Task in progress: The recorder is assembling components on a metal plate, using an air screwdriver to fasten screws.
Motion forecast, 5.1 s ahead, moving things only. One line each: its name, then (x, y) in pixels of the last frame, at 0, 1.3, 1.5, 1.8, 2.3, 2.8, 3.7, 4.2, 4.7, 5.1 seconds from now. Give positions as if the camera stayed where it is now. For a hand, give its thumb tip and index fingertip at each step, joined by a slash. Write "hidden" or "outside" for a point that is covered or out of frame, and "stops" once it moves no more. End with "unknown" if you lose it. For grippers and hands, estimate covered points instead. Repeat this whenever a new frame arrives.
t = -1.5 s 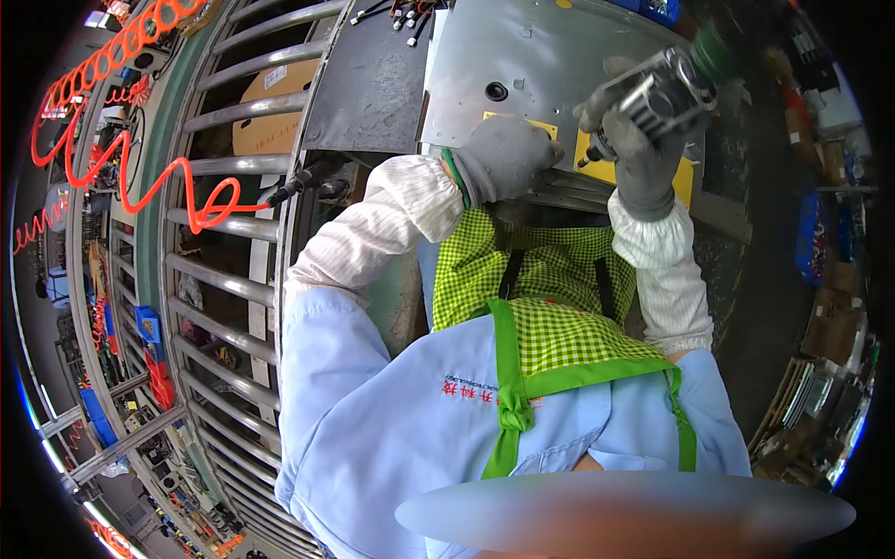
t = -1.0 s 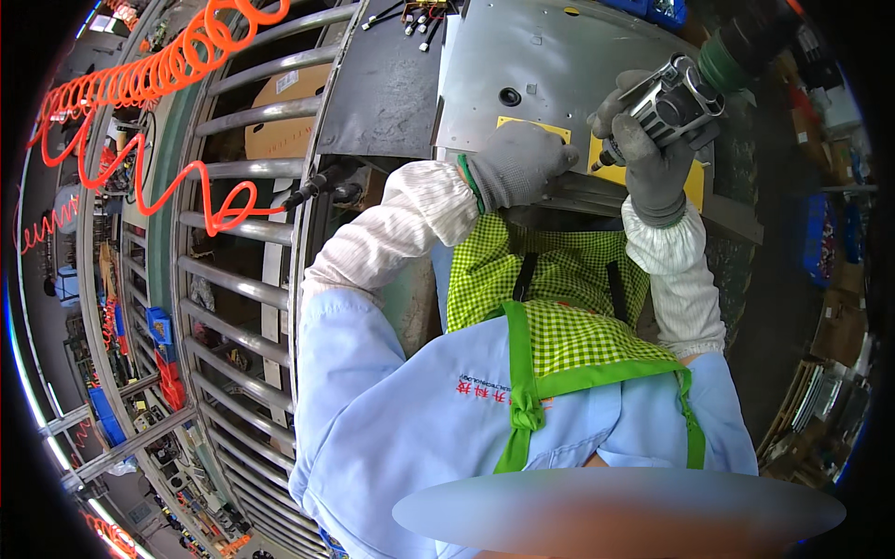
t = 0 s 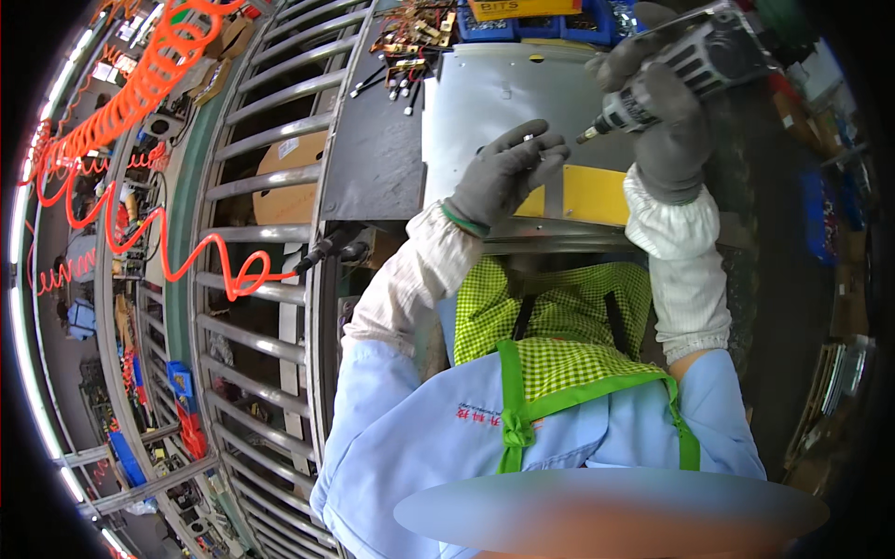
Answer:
silver air screwdriver: (681, 75) (679, 103) (674, 104) (677, 100) (628, 91) (603, 82) (694, 88) (741, 141) (785, 207) (771, 204)
small screw: (543, 154) (577, 158) (575, 154) (583, 155) (572, 158) (567, 160) hidden hidden hidden hidden
small screw: hidden hidden hidden hidden hidden hidden (582, 147) (628, 169) (690, 223) (690, 222)
left hand: (529, 143)/(540, 127) (568, 162)/(576, 176) (563, 155)/(575, 177) (572, 161)/(579, 165) (570, 164)/(569, 157) (562, 145)/(567, 146) (581, 156)/(587, 158) (621, 183)/(627, 189) (676, 237)/(674, 229) (674, 228)/(676, 218)
right hand: (655, 78)/(637, 20) (696, 97)/(653, 39) (707, 95)/(661, 45) (688, 89)/(659, 45) (598, 98)/(593, 64) (569, 97)/(572, 89) (679, 82)/(669, 32) (738, 136)/(717, 84) (791, 213)/(777, 147) (751, 201)/(757, 165)

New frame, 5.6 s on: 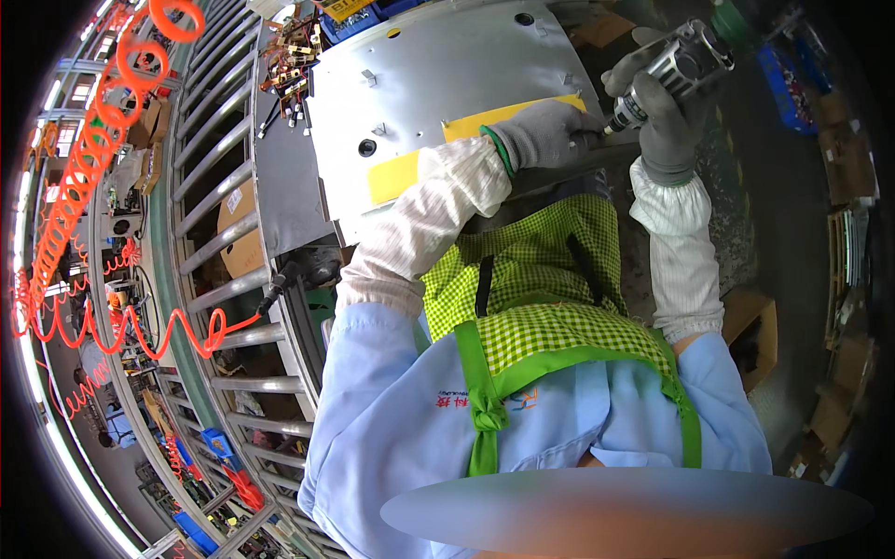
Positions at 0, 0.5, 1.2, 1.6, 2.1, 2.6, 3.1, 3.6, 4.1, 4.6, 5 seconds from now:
silver air screwdriver: (677, 70) (663, 67) (673, 33) outside (439, 13) (417, 39) (423, 52) (415, 47) (406, 53) (385, 56) (355, 69)
small yellow insulating sheet: (394, 177) (394, 177) (394, 177) (394, 177) (394, 177) (420, 167) (399, 175) (397, 173) (398, 177) (378, 175) (380, 177)
small screw: hidden hidden (558, 84) (474, 103) (406, 129) (421, 140) (399, 156) (395, 152) (389, 161) (369, 159) (348, 169)
left hand: (589, 139)/(601, 134) (585, 121)/(595, 119) (543, 89)/(558, 77) (466, 126)/(481, 114) (426, 141)/(429, 126) (437, 164)/(441, 134) (393, 188)/(374, 153) (384, 186)/(377, 157) (387, 190)/(377, 164) (370, 186)/(358, 161) (369, 188)/(358, 165)
right hand: (641, 82)/(638, 41) (622, 79)/(623, 42) (630, 45)/outside outside (429, 12)/outside (392, 65)/(388, 61) (398, 79)/(391, 54) (393, 69)/(379, 48) (384, 82)/(375, 55) (362, 75)/(359, 53) (335, 85)/(321, 53)

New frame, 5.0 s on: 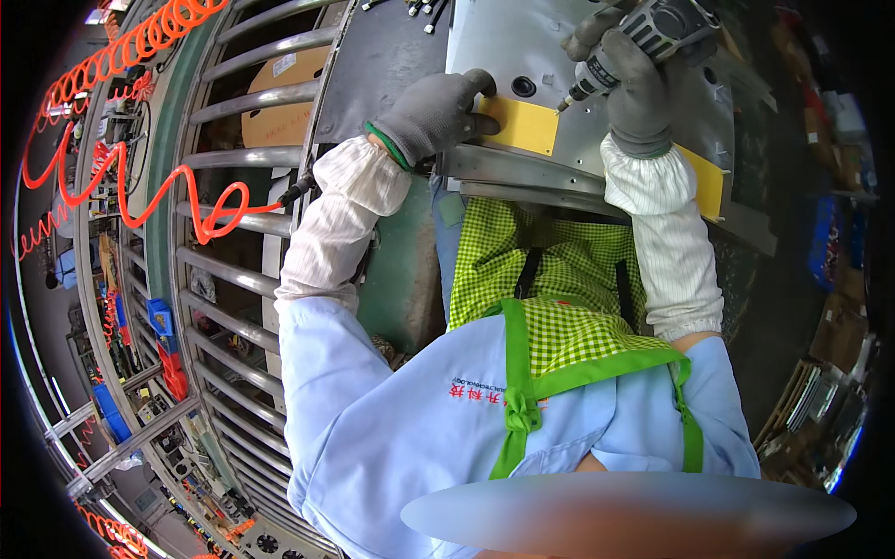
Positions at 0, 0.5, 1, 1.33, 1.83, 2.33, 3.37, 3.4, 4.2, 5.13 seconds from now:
silver air screwdriver: (649, 35) (631, 28) (601, 15) (613, 17) (615, 22) (611, 21) (599, 24) (597, 23) (636, 57) outside
left hand: (489, 125)/(487, 94) (489, 125)/(485, 94) (478, 125)/(481, 85) (479, 125)/(486, 90) (482, 127)/(485, 92) (481, 127)/(488, 92) (476, 116)/(485, 98) (478, 115)/(485, 96) (480, 139)/(487, 91) (440, 78)/(453, 56)
right hand: (624, 30)/outside (596, 39)/(599, 5) (556, 33)/(556, 9) (567, 34)/(566, 13) (578, 33)/outside (570, 29)/(567, 16) (545, 38)/outside (540, 41)/outside (598, 71)/(587, 31) outside

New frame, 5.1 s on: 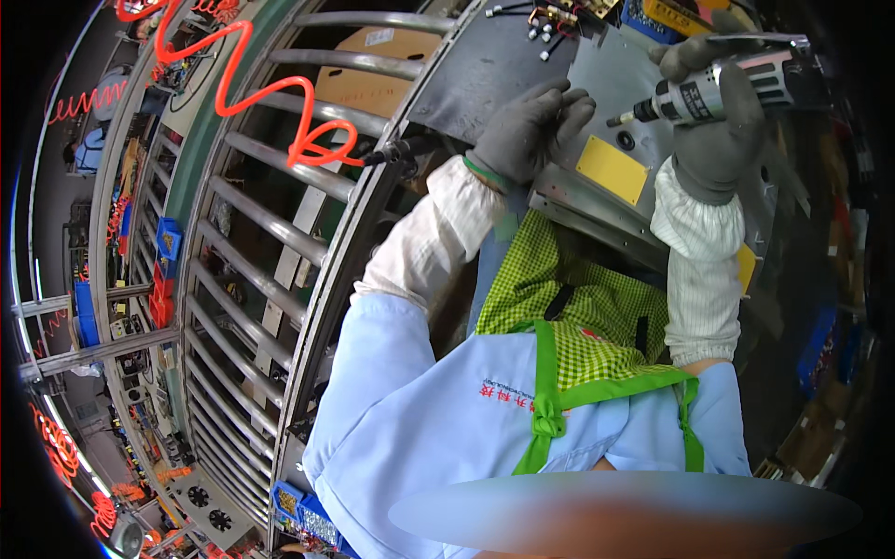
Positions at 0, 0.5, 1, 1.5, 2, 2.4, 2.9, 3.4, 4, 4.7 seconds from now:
silver air screwdriver: (720, 91) (746, 79) (723, 85) (661, 87) (645, 114) (631, 83) (673, 68) (728, 76) (726, 85) (725, 101)
small screw: hidden (603, 120) (613, 140) (583, 162) hidden hidden hidden hidden hidden hidden
left hand: (561, 105)/(574, 90) (586, 121)/(600, 116) (591, 142)/(599, 139) (571, 166)/(575, 159) (552, 130)/(543, 131) (553, 135)/(545, 140) (513, 108)/(515, 90) (593, 127)/(598, 114) (586, 104)/(605, 106) (600, 116)/(616, 132)
right hand: (737, 75)/(719, 21) (739, 74)/(728, 36) (718, 83)/(696, 32) (624, 96)/(622, 56) (596, 116)/(602, 75) (585, 100)/(591, 71) (633, 65)/(636, 49) (728, 69)/(712, 31) (742, 75)/(725, 22) (741, 99)/(715, 31)

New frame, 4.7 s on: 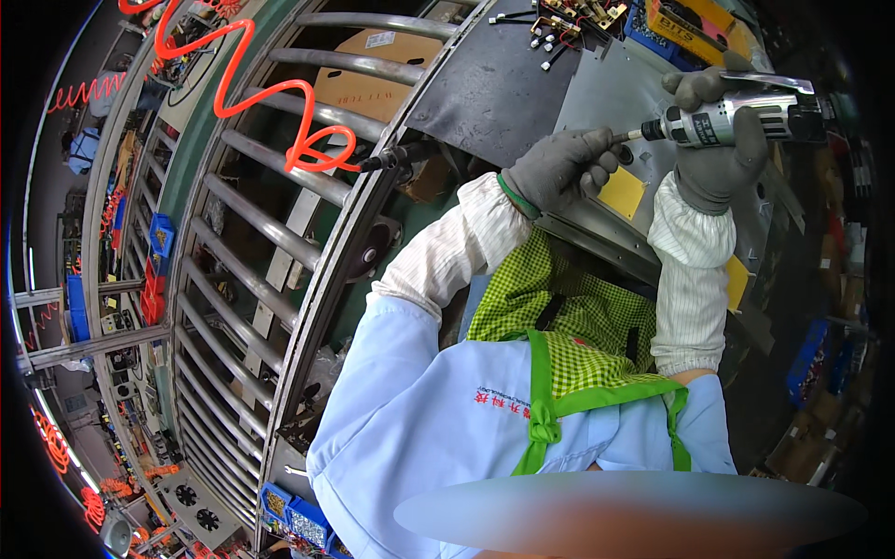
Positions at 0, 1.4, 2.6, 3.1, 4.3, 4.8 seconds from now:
silver air screwdriver: (730, 122) (741, 120) (678, 93) (652, 68) (836, 177) (849, 205)
small screw: (620, 137) (618, 134) (600, 147) (596, 148) hidden hidden
left hand: (602, 130)/(617, 146) (597, 135)/(607, 143) (593, 184)/(591, 141) (596, 187)/(588, 128) (731, 106)/(732, 78) (745, 104)/(745, 102)
right hand: (746, 121)/(724, 51) (770, 126)/(741, 57) (645, 93)/(647, 57) (621, 73)/(614, 75) (812, 183)/(825, 164) (834, 212)/(843, 198)

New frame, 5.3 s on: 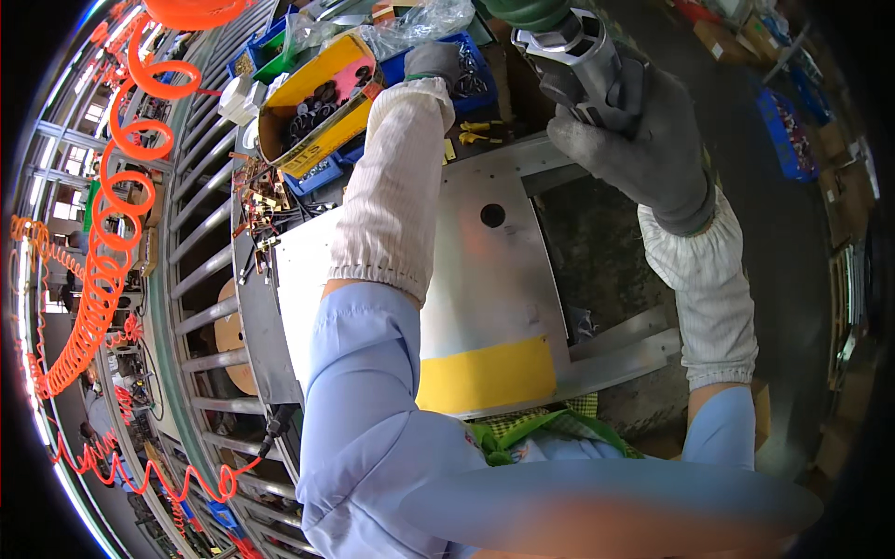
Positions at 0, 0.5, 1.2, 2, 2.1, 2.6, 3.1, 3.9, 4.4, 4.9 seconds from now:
silver air screwdriver: (585, 70) (502, 236) (322, 405) (311, 388) (311, 392) (320, 415) (309, 386) (267, 408) (269, 352) (309, 257)
small screw: hidden (412, 226) (364, 381) (348, 411) (353, 414) (336, 454) (347, 442) hidden hidden hidden
left hand: (447, 67)/(449, 61) (406, 248)/(424, 221) (356, 399)/(366, 371) (375, 395)/(366, 375) (386, 401)/(371, 376) (394, 403)/(382, 379) (389, 398)/(371, 387) (328, 442)/(299, 406) (229, 358)/(255, 329) (283, 280)/(270, 248)
right hand: (560, 129)/(565, 77) (454, 265)/(385, 176) (306, 402)/(267, 366) (307, 397)/(272, 359) (303, 402)/(276, 368) (305, 423)/(282, 388) (306, 403)/(289, 381) (299, 415)/(255, 402) (319, 347)/(265, 330) (510, 275)/(489, 213)

